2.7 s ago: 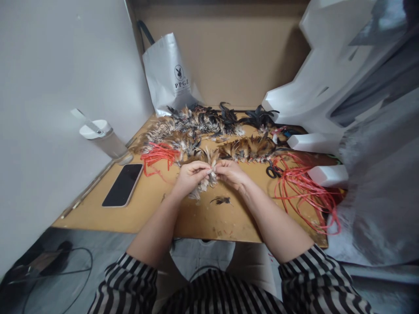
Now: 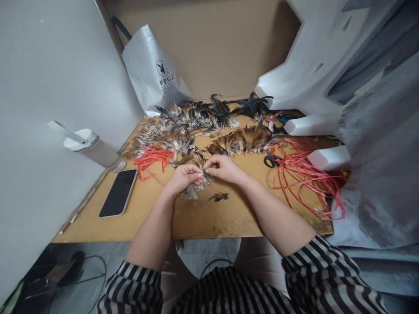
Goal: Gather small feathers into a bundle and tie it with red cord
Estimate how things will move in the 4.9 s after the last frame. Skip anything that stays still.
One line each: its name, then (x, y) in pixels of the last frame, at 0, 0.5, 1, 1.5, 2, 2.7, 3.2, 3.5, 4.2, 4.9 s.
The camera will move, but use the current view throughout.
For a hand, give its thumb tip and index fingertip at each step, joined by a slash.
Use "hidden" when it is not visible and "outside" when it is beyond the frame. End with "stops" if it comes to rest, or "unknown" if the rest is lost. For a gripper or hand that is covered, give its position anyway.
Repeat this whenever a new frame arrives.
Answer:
right hand: (208, 171)/(205, 170) (206, 176)/(204, 176) (207, 176)/(205, 177) (210, 177)/(205, 178) (207, 177)/(206, 178) (207, 177)/(207, 179) (210, 179)/(206, 178) (206, 179)/(206, 180) (206, 177)/(206, 178) (206, 176)/(205, 179)

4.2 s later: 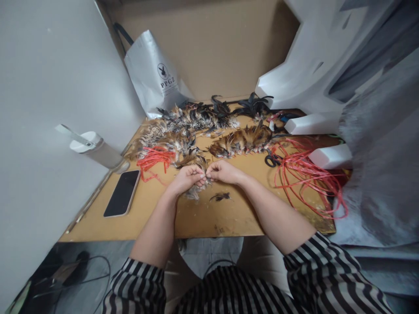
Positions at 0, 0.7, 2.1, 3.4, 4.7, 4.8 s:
left hand: (206, 176)/(204, 176) (207, 176)/(203, 176) (205, 177)/(203, 176) (200, 173)/(201, 174) (197, 171)/(197, 172) (196, 171)/(197, 172)
right hand: (207, 177)/(207, 177) (208, 176)/(206, 179) (207, 175)/(204, 173) (206, 174)/(205, 176) (207, 162)/(208, 162) (208, 162)/(208, 162)

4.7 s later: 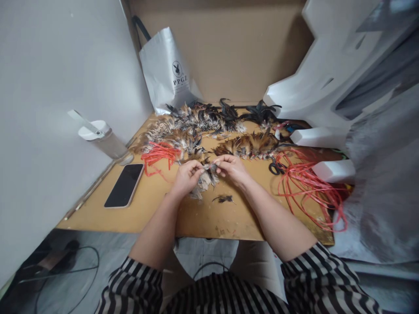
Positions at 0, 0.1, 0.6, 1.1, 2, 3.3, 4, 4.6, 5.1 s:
small bunch of brown feathers: (208, 166) (208, 166) (207, 164) (211, 162) (205, 158) (204, 161) (205, 159) (205, 161) (204, 163)
left hand: (203, 171)/(203, 172) (203, 171)/(203, 172) (202, 162)/(202, 165) (208, 171)/(204, 167) (208, 167)/(204, 169) (209, 164)/(207, 164) (204, 162)/(206, 164) (211, 171)/(208, 170) (208, 169)/(206, 170)
right hand: (215, 163)/(215, 163) (215, 163)/(216, 163) (215, 163)/(215, 165) (219, 157)/(219, 154) (208, 166)/(211, 167) (208, 164)/(213, 166) (210, 162)/(214, 165) (208, 167)/(212, 168) (209, 167)/(212, 170)

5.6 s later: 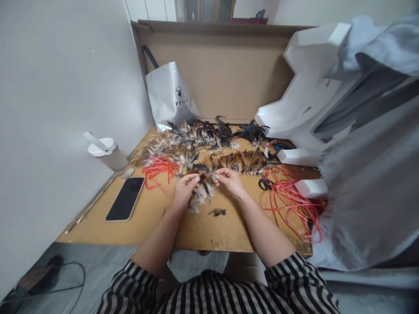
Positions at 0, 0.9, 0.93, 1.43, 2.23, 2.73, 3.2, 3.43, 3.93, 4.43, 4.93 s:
small bunch of brown feathers: (205, 174) (199, 178) (199, 178) (197, 177) (195, 177) (193, 176) (190, 176) (188, 175) (199, 178) (204, 181) (203, 182)
left hand: (200, 178)/(199, 177) (194, 177)/(194, 175) (195, 177)/(194, 175) (193, 176)/(193, 174) (191, 175)/(192, 175) (190, 175)/(191, 174) (187, 173)/(187, 173) (183, 172)/(184, 171) (195, 178)/(195, 177) (203, 192)/(204, 190) (204, 191)/(204, 190)
right hand: (215, 176)/(216, 174) (238, 172)/(236, 171) (238, 172)/(236, 172) (233, 173)/(231, 168) (212, 192)/(211, 195) unknown

